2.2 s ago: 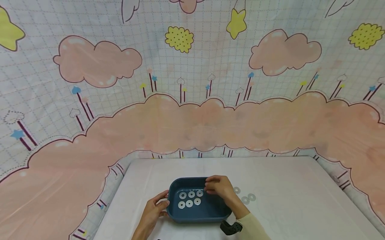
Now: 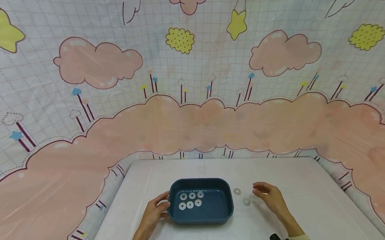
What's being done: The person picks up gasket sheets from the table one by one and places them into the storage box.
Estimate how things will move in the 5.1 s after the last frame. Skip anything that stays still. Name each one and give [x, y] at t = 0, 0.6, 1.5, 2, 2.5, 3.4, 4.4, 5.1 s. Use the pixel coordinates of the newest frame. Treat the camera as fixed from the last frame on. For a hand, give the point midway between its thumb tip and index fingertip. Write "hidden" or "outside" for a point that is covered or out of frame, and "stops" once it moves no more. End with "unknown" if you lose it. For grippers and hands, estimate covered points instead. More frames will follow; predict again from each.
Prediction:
round metal gasket: [253, 198] [253, 198] [253, 198] [253, 198] [255, 199] [259, 196] [248, 189] [234, 189]
right hand: [249, 187] [251, 194] [248, 197] [249, 198] [253, 197] [256, 193] [246, 185] [232, 184]

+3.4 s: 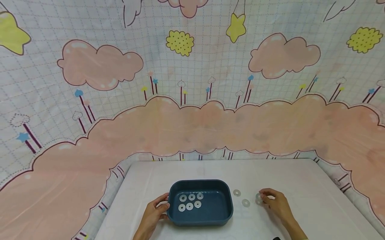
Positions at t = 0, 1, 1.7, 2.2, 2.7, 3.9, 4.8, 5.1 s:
round metal gasket: [259, 197] [248, 190] [233, 190] [222, 189] [209, 193] [187, 208] [185, 214] [185, 216]
right hand: [256, 194] [245, 186] [231, 185] [219, 186] [206, 189] [184, 205] [181, 212] [182, 212]

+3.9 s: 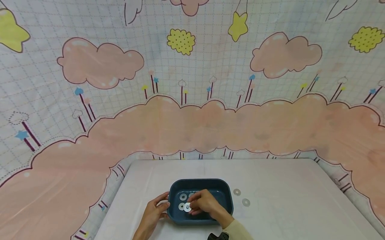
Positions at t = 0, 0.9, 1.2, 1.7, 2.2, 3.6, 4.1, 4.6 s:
round metal gasket: [188, 207] [186, 213] stops
right hand: [185, 204] [182, 211] [182, 211] [188, 204] [195, 195] [233, 182] [243, 185] [244, 191]

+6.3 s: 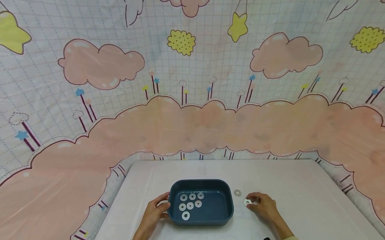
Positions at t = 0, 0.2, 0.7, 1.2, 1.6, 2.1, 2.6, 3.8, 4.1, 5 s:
round metal gasket: [247, 202] [248, 202] [248, 203] [248, 199] [246, 194] [241, 190] [231, 189] [207, 194] [203, 197] [197, 208]
right hand: [243, 202] [243, 202] [244, 201] [245, 196] [243, 191] [238, 187] [229, 185] [204, 190] [200, 193] [195, 204]

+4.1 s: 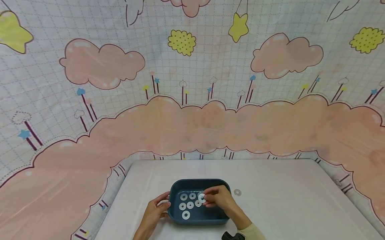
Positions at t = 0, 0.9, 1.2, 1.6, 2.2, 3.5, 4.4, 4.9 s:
round metal gasket: [202, 198] [197, 209] [197, 212] stops
right hand: [199, 194] [194, 206] [194, 209] [195, 209] [199, 203] [229, 187] [238, 186] [236, 189]

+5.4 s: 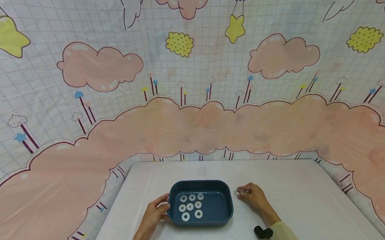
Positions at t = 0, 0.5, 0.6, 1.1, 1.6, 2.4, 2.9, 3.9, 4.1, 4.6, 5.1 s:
round metal gasket: [237, 193] [237, 193] [237, 193] [239, 193] [240, 193] [239, 190] [233, 187] [213, 191] [210, 193] [205, 197] [205, 202]
right hand: [234, 192] [234, 193] [234, 193] [235, 192] [237, 190] [236, 186] [230, 183] [210, 187] [207, 189] [202, 194] [202, 198]

